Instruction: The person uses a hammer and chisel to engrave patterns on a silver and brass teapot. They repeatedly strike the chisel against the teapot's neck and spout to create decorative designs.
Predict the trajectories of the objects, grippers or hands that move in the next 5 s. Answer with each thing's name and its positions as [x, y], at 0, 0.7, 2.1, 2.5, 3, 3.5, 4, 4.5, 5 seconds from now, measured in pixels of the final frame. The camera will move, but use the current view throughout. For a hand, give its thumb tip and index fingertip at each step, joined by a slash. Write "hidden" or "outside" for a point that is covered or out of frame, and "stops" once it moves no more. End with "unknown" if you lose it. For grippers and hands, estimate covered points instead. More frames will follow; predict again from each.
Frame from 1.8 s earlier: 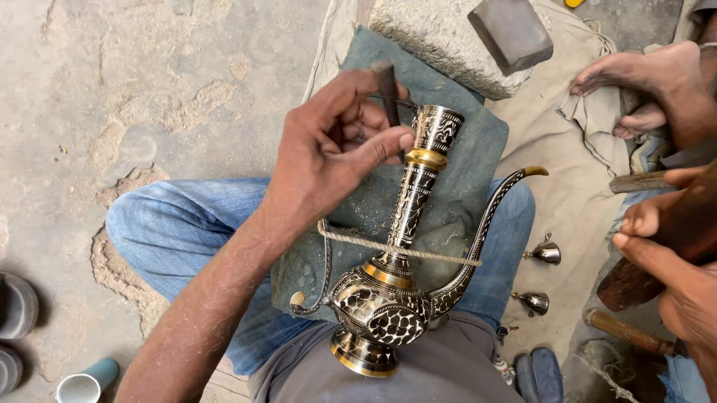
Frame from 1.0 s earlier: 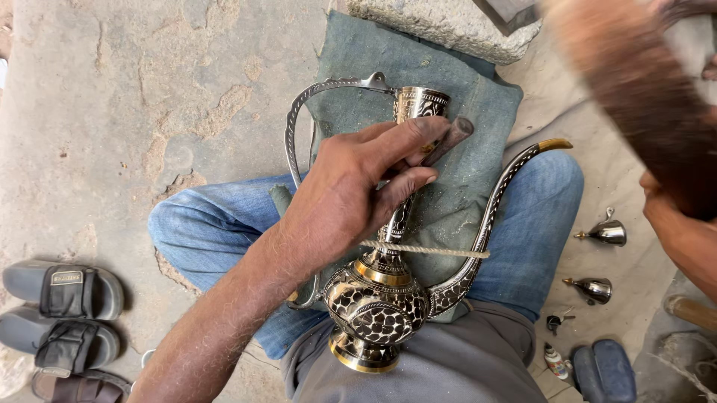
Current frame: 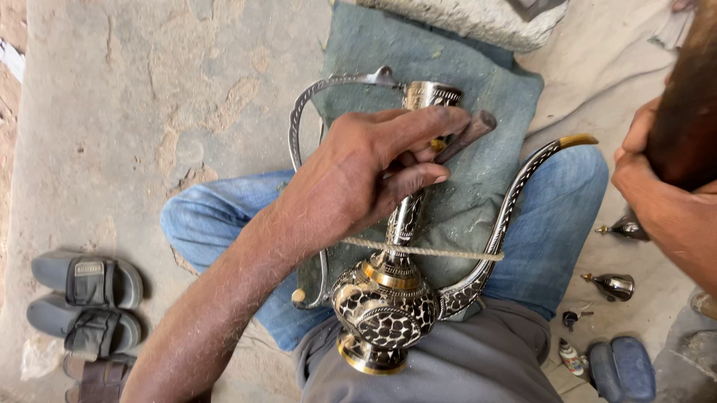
dark metal chisel: [462, 139] [455, 144] [477, 150] [483, 153] [486, 153] [481, 153] [467, 152] [459, 120] [481, 122]
wooden mallet stick: [688, 95] [557, 125] hidden outside outside outside outside outside outside
left hand: [443, 175]/[465, 112] [447, 179]/[463, 123] [463, 186]/[485, 121] [468, 184]/[493, 121] [476, 185]/[495, 124] [474, 182]/[493, 124] [468, 178]/[478, 121] [463, 160]/[460, 92] [478, 160]/[484, 98]
right hand: [603, 168]/[610, 118] [616, 170]/[629, 133] [654, 91]/[635, 46] [648, 62]/[616, 13] [653, 64]/[613, 7] [658, 71]/[608, 7] [661, 53]/outside [674, 85]/[603, 19] [667, 59]/outside

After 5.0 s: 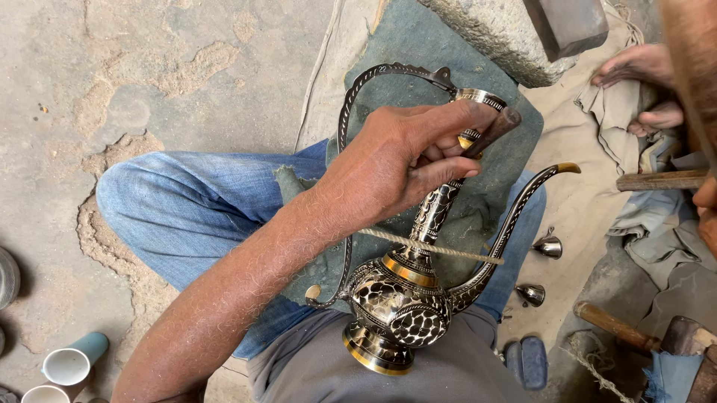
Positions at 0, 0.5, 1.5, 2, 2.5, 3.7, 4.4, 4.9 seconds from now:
dark metal chisel: [486, 137] [490, 139] [458, 103] [443, 109] [434, 107] [441, 105] [443, 107] [447, 116]
wooden mallet stick: [695, 73] hidden hidden [666, 52] [593, 50] hidden [707, 36] [678, 213]
left hand: [476, 170]/[494, 115] [483, 171]/[500, 115] [472, 143]/[473, 81] [456, 148]/[445, 95] [448, 146]/[432, 115] [453, 143]/[440, 90] [451, 146]/[441, 94] [454, 151]/[436, 118]
right hand: [595, 116]/[549, 53] [597, 120]/[547, 59] [601, 126]/[561, 66] [601, 131]/[565, 61] [604, 132]/[571, 63] [586, 128]/[553, 66] [597, 136]/[546, 56] [587, 135]/[559, 72]

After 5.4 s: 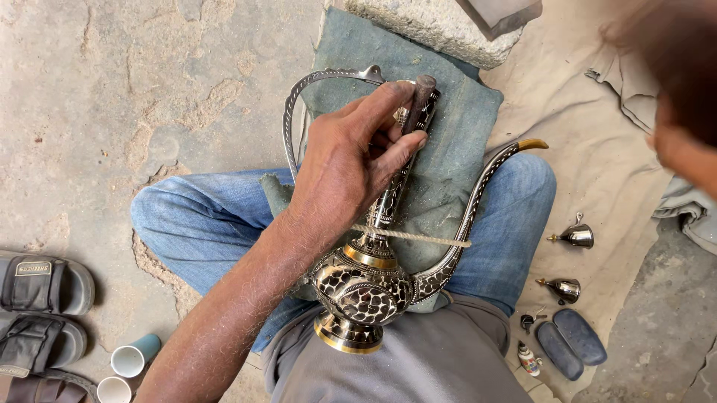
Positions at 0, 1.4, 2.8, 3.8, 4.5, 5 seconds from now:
dark metal chisel: [417, 109] [402, 172] [437, 196] [437, 199] [386, 142] [416, 160]
wooden mallet stick: [678, 67] [626, 273] [595, 220] [575, 221] [589, 228] [682, 221]
left hand: [422, 141]/[414, 94] [406, 202]/[404, 158] [429, 215]/[460, 173] [435, 215]/[467, 179] [393, 180]/[394, 120] [414, 198]/[407, 165]
right hand: [633, 103]/[622, 57] [608, 226]/[623, 190] [529, 286]/[545, 270] [541, 278]/[558, 259] [526, 268]/[537, 249] [622, 244]/[651, 205]

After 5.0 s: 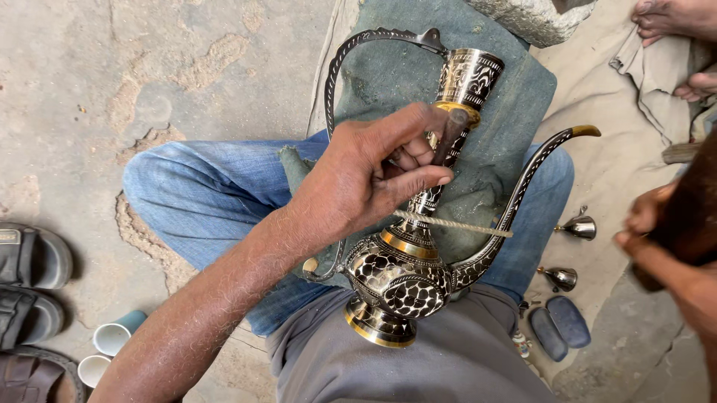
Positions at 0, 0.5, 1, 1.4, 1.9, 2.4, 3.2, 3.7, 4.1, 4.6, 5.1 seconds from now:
dark metal chisel: [447, 141] [465, 147] [466, 146] [471, 146] [469, 142] [454, 143] [265, 199] [295, 189] [296, 177] [372, 112] [420, 114]
wooden mallet stick: [686, 218] [639, 134] [688, 85] [688, 58] [679, 68] [670, 77] [505, 235] [451, 236] [455, 260] [490, 234] [531, 248]
left hand: [441, 181]/[437, 145] [458, 184]/[472, 123] [457, 184]/[469, 123] [464, 183]/[480, 120] [467, 178]/[478, 119] [450, 178]/[461, 125] [297, 221]/[279, 192] [316, 209]/[292, 191] [313, 186]/[301, 160] [375, 144]/[371, 127] [411, 147]/[434, 89]
right hand: [624, 238]/[657, 201] [634, 119]/[651, 78] [624, 84]/[633, 34] [623, 95]/[628, 45] [634, 91]/[637, 40] [643, 139]/[646, 86] [475, 268]/[486, 245] [438, 265]/[449, 233] [436, 266]/[445, 240] [463, 259]/[472, 248] [475, 267]/[490, 262]

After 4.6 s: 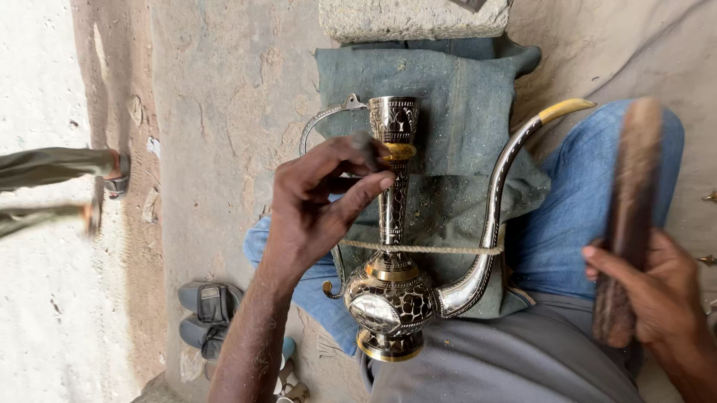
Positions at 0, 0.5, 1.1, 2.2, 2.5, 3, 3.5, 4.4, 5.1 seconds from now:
dark metal chisel: [375, 157] [413, 145] [432, 145] [449, 152] [454, 153] [398, 166] [436, 156] [450, 161] [422, 93]
wooden mallet stick: [629, 218] [669, 233] [590, 156] [630, 160] [712, 166] [513, 194] [578, 207] [576, 214] outside
left hand: [385, 181]/[379, 169] [416, 175]/[418, 119] [430, 173]/[440, 120] [435, 178]/[452, 130] [450, 178]/[476, 130] [429, 179]/[445, 128] [436, 182]/[457, 140] [440, 179]/[465, 140] [425, 117]/[431, 75]
right hand: [595, 257]/[607, 241] [589, 269]/[605, 260] [604, 244]/[615, 209] [621, 257]/[639, 240] [618, 281]/[622, 261] [511, 250]/[538, 205] [572, 266]/[610, 248] [576, 279]/[607, 256] [660, 243]/[682, 207]

